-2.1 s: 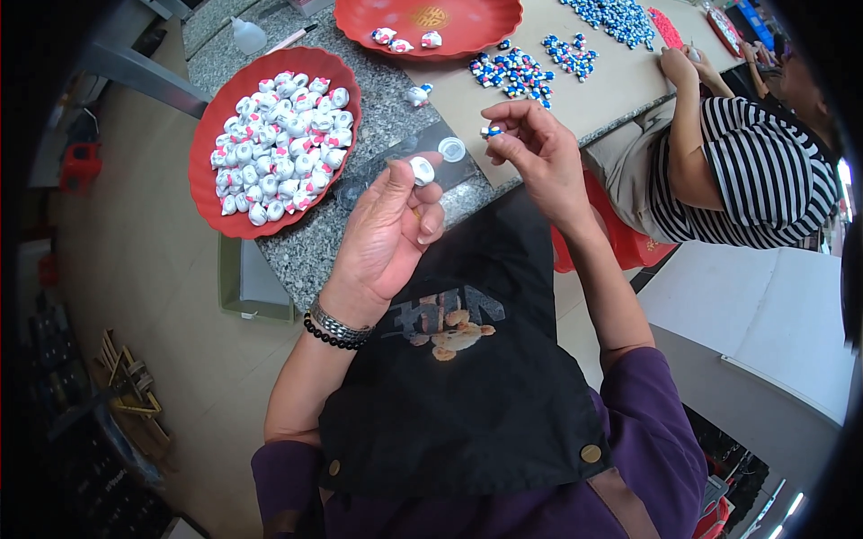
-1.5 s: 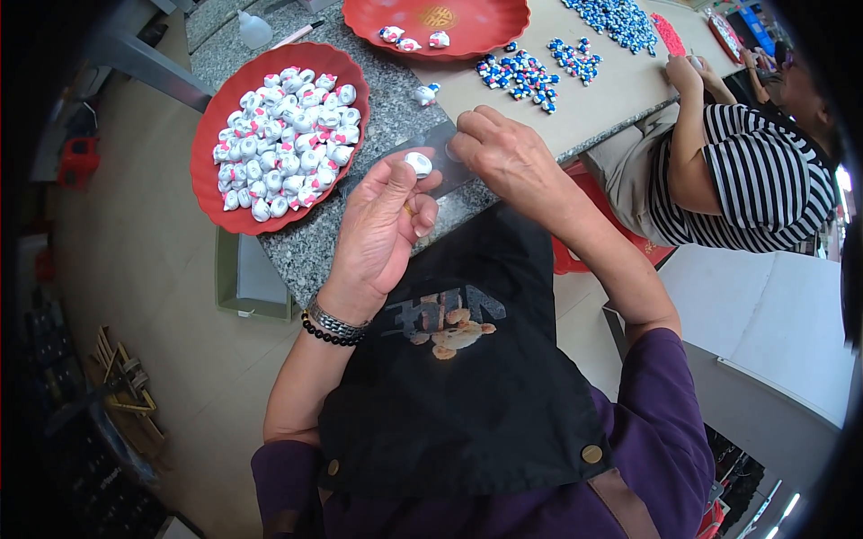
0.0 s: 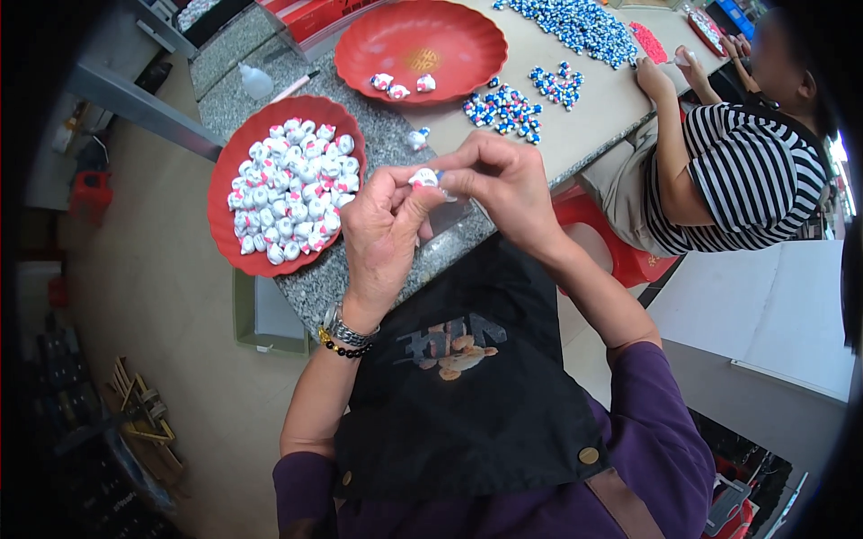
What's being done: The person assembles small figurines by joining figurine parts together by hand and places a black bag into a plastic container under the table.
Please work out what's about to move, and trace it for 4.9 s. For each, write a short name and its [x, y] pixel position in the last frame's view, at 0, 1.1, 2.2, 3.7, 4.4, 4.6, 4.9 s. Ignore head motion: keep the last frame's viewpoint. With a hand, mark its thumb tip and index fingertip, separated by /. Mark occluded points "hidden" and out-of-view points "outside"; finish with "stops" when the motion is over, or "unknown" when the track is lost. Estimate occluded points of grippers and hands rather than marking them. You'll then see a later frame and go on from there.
black bag with strap: hidden hidden [274, 506] [247, 315] [289, 308] [291, 304] [283, 302]
left hand: [439, 186]/[427, 173] outside unknown
right hand: [443, 178]/[435, 166] [425, 154]/[426, 141] [318, 349]/[284, 331] [436, 205]/[427, 179] [473, 173]/[468, 155] [484, 179]/[475, 162] [511, 181]/[498, 163]

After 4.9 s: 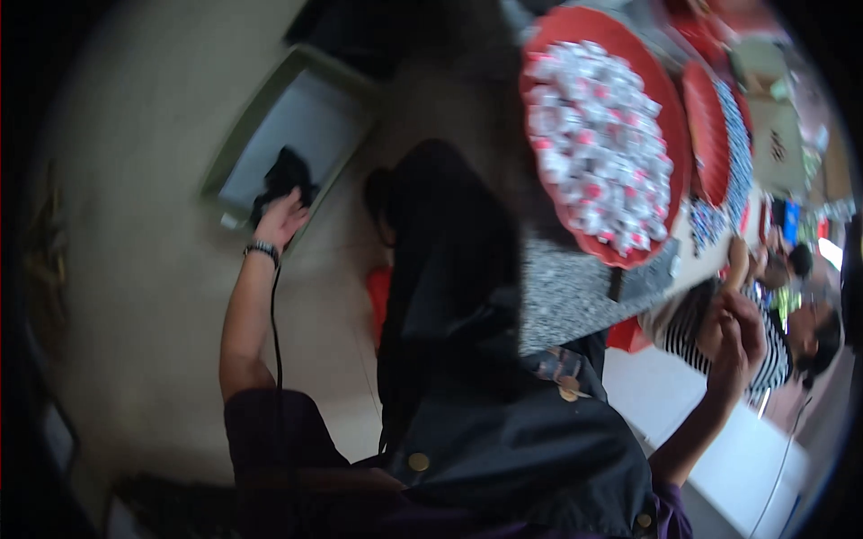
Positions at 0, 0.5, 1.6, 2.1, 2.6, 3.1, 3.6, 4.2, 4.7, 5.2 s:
black bag with strap: [287, 179] [318, 272] stops
green plastic bin: [293, 141] [293, 141] [307, 222] [297, 241] [297, 241] [297, 241] [297, 241] [297, 241] [297, 241] [309, 233]
left hand: [294, 188]/[293, 193] [306, 289]/[307, 286] [365, 300]/[360, 296] [385, 315]/[372, 298] [400, 288]/[410, 282] unknown
right hand: [729, 318]/[731, 303] [768, 299]/[771, 286] [719, 331]/[722, 323] [710, 300]/[713, 292] [696, 324]/[698, 316] [680, 368]/[682, 363] [662, 338]/[664, 332] [668, 303]/[653, 309] [658, 295]/[653, 301] [666, 308]/[663, 302]

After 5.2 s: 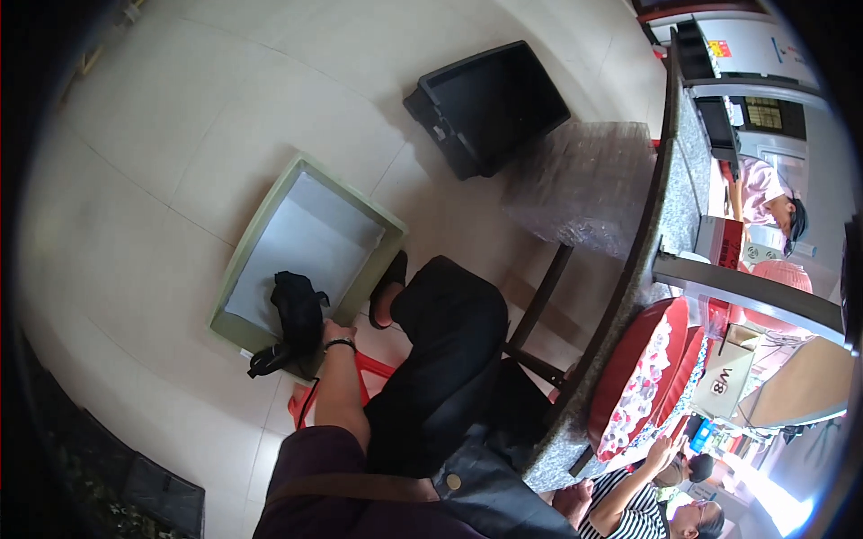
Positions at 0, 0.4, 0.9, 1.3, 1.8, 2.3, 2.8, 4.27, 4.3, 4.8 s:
black bag with strap: [298, 311] [295, 310] [272, 301] [271, 254] [342, 120] [461, 92] [482, 68] [457, 63] [456, 63] [401, 83]
green plastic bin: [309, 261] [308, 261] [294, 253] [311, 212] [404, 107] [497, 107] [510, 102] [483, 110] [481, 111] [417, 144]
black plastic bin: [487, 108] [487, 108] [487, 108] [487, 108] [487, 108] [487, 108] [487, 108] [417, 128] [414, 129] [510, 140]
left hand: [356, 331]/[345, 327] [313, 327]/[325, 322] [293, 318]/[294, 315] [284, 296]/[282, 294] [340, 165]/[335, 164] [453, 112]/[441, 115] [463, 81]/[458, 76] [442, 139]/[432, 143] [437, 140]/[427, 143] [332, 163]/[336, 162]
right hand: [586, 481]/[584, 475] [582, 483]/[583, 482] [583, 478]/[580, 482] [585, 477]/[582, 478] [583, 476]/[577, 485] [579, 479]/[579, 471] [575, 484]/[578, 474] [569, 491]/[571, 483] [570, 491]/[572, 483] [574, 485]/[576, 477]

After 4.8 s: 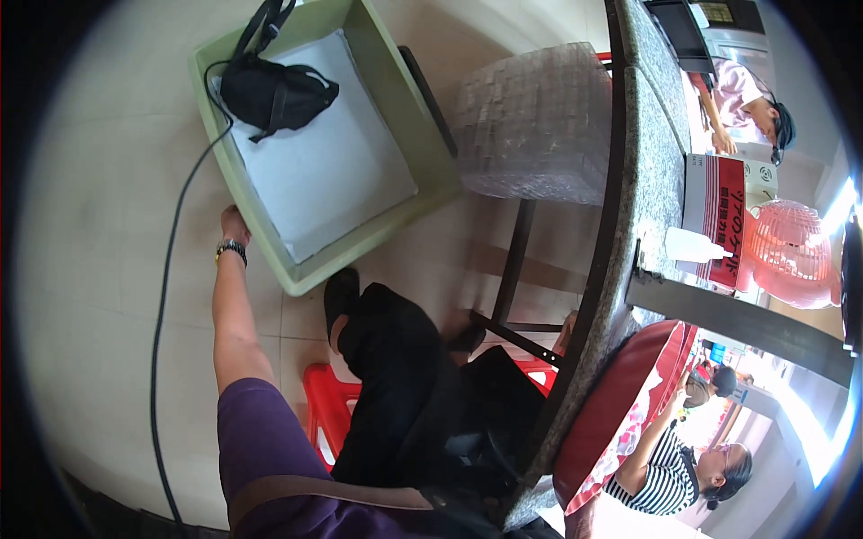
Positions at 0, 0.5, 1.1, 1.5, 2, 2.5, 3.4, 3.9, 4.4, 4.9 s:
black bag with strap: [274, 94] [188, 288] [238, 466] outside outside outside outside outside [203, 411] [210, 408]
green plastic bin: [324, 146] [250, 295] [248, 393] [248, 405] stops
black plastic bin: [429, 102] [319, 207] [280, 288] stops
small pile of blue figurine bodies: hidden hidden hidden hidden [655, 396] [645, 378] hidden hidden hidden hidden
left hand: [243, 205]/[247, 201] [232, 366]/[234, 363] [287, 434]/[292, 434] [308, 477]/[311, 478] [330, 520]/[330, 520] outside outside [156, 360]/[146, 370] [181, 345]/[177, 327] [192, 353]/[185, 344]
right hand: [581, 477]/[583, 467] [584, 471]/[586, 477] [581, 462]/[581, 471] [581, 460]/[582, 469] [648, 417]/[649, 407] [655, 376]/[659, 363] [629, 441]/[636, 438] [658, 452]/[664, 448] [672, 448]/[675, 441] [670, 450]/[675, 441]

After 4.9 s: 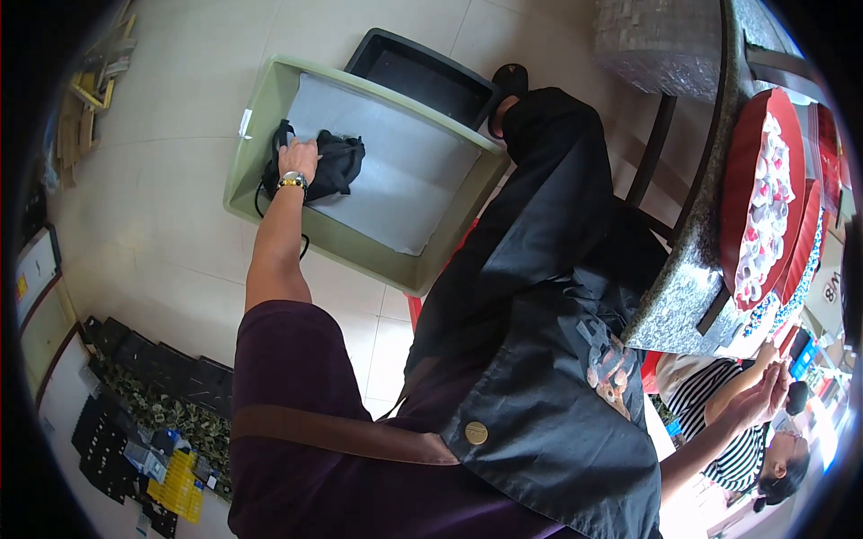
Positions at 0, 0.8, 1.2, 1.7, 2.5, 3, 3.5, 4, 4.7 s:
black bag with strap: [330, 164] [356, 262] [326, 170] [337, 181] [568, 424] [550, 329] [605, 344] stops
left hand: [316, 158]/[310, 149] [292, 153]/[277, 171] [280, 191]/[270, 188] [319, 203]/[315, 212] [248, 208]/[270, 236] [292, 195]/[303, 218] [339, 155]/[331, 138] [779, 279]/[793, 285] [747, 275]/[757, 266]
right hand: [777, 373]/[783, 365] [754, 374]/[758, 370] [746, 375]/[750, 369] [745, 366]/[749, 360] [748, 356]/[752, 353] [742, 358]/[748, 356] [747, 319]/[757, 317] [747, 309]/[753, 313] [762, 317]/[763, 310]

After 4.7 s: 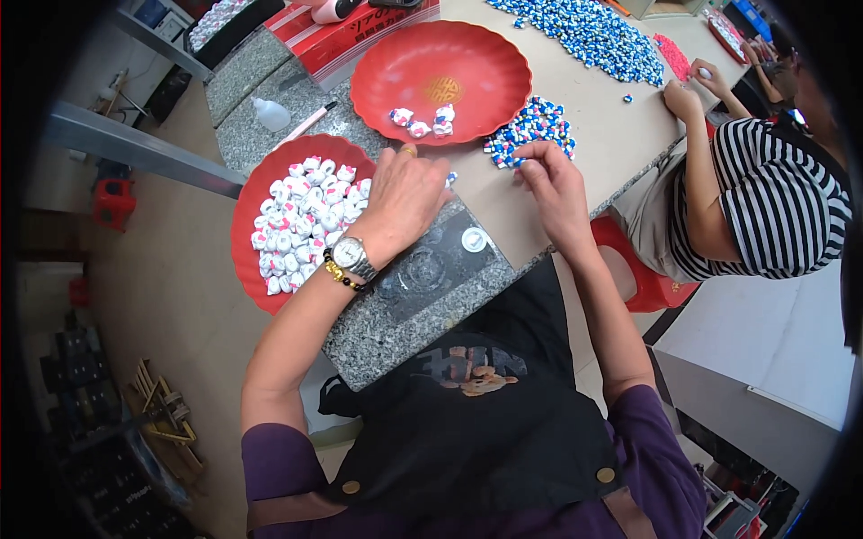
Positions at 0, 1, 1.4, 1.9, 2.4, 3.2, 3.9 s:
white figurine head: hidden hidden hidden hidden hidden [406, 288] [432, 277]
blue and white figurine body: [519, 162] [506, 188] [503, 200] [513, 213] [480, 237] [479, 236] [454, 269]
handful of white figurine heads: hidden hidden hidden [326, 207] [315, 280] [405, 321] [407, 303]
left hand: [445, 193]/[434, 180] [366, 231]/[346, 201] [354, 226]/[349, 208] [348, 219]/[336, 201] [285, 240]/[316, 226] [395, 273]/[416, 266] [433, 279]/[446, 262]
right hand: [523, 162]/[517, 155] [511, 188]/[505, 176] [509, 203]/[502, 189] [515, 218]/[516, 201] [492, 236]/[486, 228] [491, 235]/[489, 223] [460, 268]/[460, 251]

